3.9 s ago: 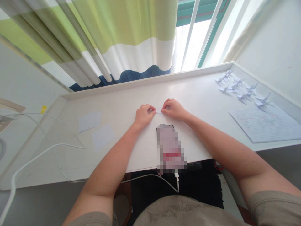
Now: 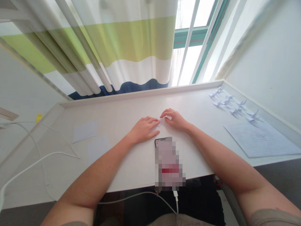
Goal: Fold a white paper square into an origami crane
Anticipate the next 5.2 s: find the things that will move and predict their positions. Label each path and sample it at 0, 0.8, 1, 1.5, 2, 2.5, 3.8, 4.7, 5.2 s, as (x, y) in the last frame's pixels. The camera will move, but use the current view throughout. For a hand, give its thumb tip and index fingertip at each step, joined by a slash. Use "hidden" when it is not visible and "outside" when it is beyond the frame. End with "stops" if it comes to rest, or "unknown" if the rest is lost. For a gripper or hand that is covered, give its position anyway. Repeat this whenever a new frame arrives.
left hand: (159, 132)/(161, 124) (154, 126)/(156, 128) (154, 126)/(155, 128) (154, 126)/(155, 130) (154, 127)/(157, 128) (154, 126)/(156, 129) (151, 127)/(156, 126) (155, 125)/(154, 128) (153, 122)/(155, 122)
right hand: (166, 119)/(160, 120) (161, 121)/(159, 123) (159, 122)/(159, 123) (159, 123)/(158, 123) (159, 122)/(159, 123) (161, 120)/(160, 121) (164, 109)/(167, 112) (158, 124)/(159, 126) (157, 124)/(159, 125)

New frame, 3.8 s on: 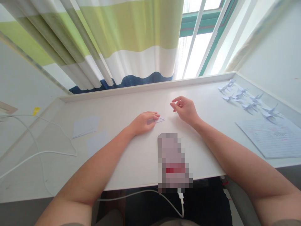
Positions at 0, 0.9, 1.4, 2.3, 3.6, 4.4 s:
left hand: (153, 123)/(159, 121) (157, 120)/(156, 123) (155, 117)/(158, 117) stops
right hand: (168, 102)/(171, 107) (161, 119)/(162, 122) (160, 119)/(162, 120) (159, 117)/(159, 119) stops

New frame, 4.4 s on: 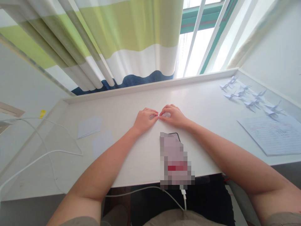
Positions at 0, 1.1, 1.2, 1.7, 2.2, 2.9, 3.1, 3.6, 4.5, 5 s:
left hand: (158, 117)/(159, 117) (159, 120)/(159, 119) (160, 120)/(159, 118) (158, 119)/(161, 119) (155, 118)/(160, 119) (159, 119)/(160, 119) (159, 119)/(161, 118) (159, 119)/(161, 118) (159, 119)/(164, 121) (159, 122)/(164, 122)
right hand: (159, 117)/(159, 118) (160, 117)/(160, 119) (159, 116)/(160, 119) (161, 120)/(161, 121) (161, 119)/(162, 121) (161, 118)/(161, 120) (161, 118)/(161, 120) (166, 116)/(164, 118) (168, 114)/(164, 115) (164, 116)/(163, 118)

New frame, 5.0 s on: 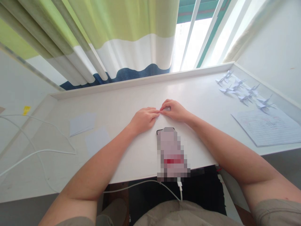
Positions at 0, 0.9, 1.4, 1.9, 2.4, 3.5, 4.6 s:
small folded white origami paper: (159, 113) (159, 113) (158, 114) (158, 115) (159, 116) (160, 116) (157, 107)
left hand: (155, 117)/(161, 117) (157, 118)/(160, 117) (155, 117)/(159, 116) (154, 117)/(157, 119) (155, 120)/(157, 120) (157, 119)/(158, 117) (163, 110)/(161, 113)
right hand: (160, 112)/(160, 113) (161, 111)/(158, 112) (161, 114)/(159, 116) (160, 116)/(156, 115) (161, 114)/(159, 116) (160, 112)/(160, 111) (160, 106)/(160, 102)

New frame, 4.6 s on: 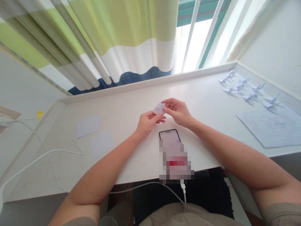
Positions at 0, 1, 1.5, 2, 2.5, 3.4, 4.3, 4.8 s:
right hand: (161, 108)/(162, 105) (161, 107)/(163, 105) (160, 108)/(161, 107) (160, 108)/(161, 108) (162, 110)/(162, 108) (161, 112)/(161, 114) stops

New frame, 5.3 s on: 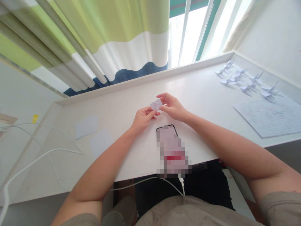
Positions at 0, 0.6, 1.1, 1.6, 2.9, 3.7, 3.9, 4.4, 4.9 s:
left hand: (160, 110)/(158, 112) (160, 111)/(159, 113) (161, 111)/(158, 113) (162, 112)/(159, 115) (155, 108)/(154, 101) (160, 111)/(160, 113) (159, 110)/(159, 112) stops
right hand: (158, 108)/(156, 99) (154, 109)/(155, 99) (155, 106)/(156, 104) (155, 104)/(157, 106) (154, 105)/(155, 106) (156, 107)/(157, 108) stops

